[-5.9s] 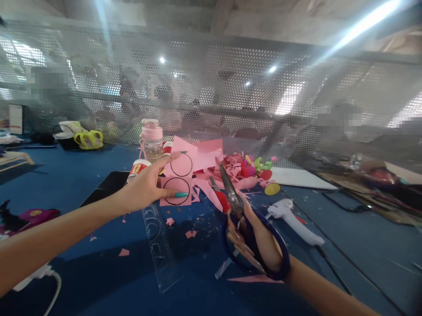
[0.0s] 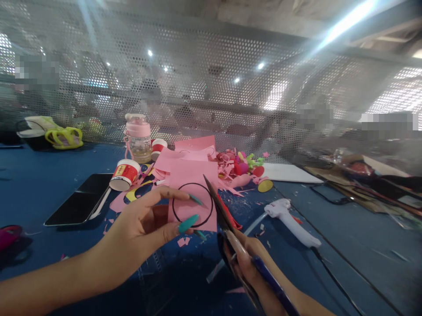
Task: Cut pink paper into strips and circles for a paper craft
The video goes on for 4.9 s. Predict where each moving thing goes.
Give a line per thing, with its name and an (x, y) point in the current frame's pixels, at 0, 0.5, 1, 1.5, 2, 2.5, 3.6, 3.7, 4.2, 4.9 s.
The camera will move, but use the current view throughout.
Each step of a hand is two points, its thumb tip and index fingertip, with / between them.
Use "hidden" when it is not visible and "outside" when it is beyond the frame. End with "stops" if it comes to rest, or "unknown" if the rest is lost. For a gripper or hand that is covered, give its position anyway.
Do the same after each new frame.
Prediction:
left hand: (190, 221)/(189, 199) (188, 219)/(188, 199) (186, 215)/(188, 197) (186, 213)/(186, 198) (181, 208)/(183, 194) (184, 209)/(185, 196) (182, 210)/(186, 198) (182, 209)/(185, 198) (176, 203)/(175, 191) (177, 201)/(175, 188)

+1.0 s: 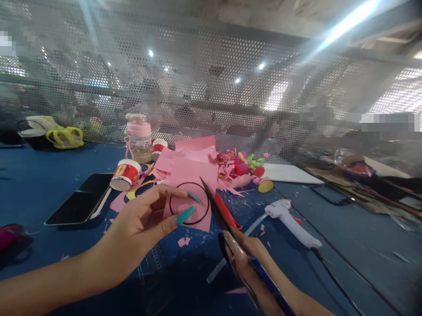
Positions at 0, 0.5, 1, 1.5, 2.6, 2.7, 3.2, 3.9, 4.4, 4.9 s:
left hand: (186, 215)/(188, 197) (187, 213)/(187, 198) (182, 208)/(184, 194) (184, 210)/(186, 197) (183, 211)/(186, 198) (182, 209)/(186, 198) (177, 203)/(175, 191) (177, 202)/(175, 188) (181, 212)/(175, 198) (182, 211)/(176, 198)
right hand: (226, 244)/(217, 235) (230, 245)/(215, 237) (228, 243)/(214, 248) (230, 246)/(216, 240) (231, 248)/(216, 234) (231, 249)/(215, 240) (230, 248)/(211, 247) (229, 246)/(217, 258) (231, 248)/(213, 242) (228, 245)/(216, 262)

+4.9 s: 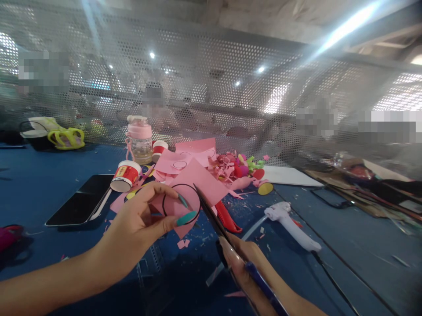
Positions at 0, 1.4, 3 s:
pink paper piece with black circle outline: (185, 201) (189, 210) (186, 206)
left hand: (182, 212)/(177, 200) (189, 225)/(182, 207) (181, 211)/(178, 199)
right hand: (227, 247)/(216, 264) (223, 242)/(231, 270) (223, 247)/(221, 264)

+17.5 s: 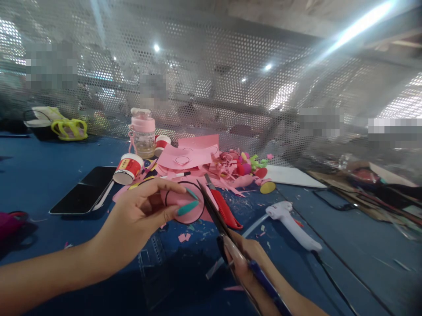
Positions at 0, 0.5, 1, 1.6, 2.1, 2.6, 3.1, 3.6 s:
right hand: (225, 243)/(221, 262) (224, 241)/(226, 265) (225, 246)/(220, 257) (221, 240)/(220, 256) (222, 244)/(217, 252) (221, 243)/(220, 251) (210, 233)/(217, 260) (229, 244)/(210, 242)

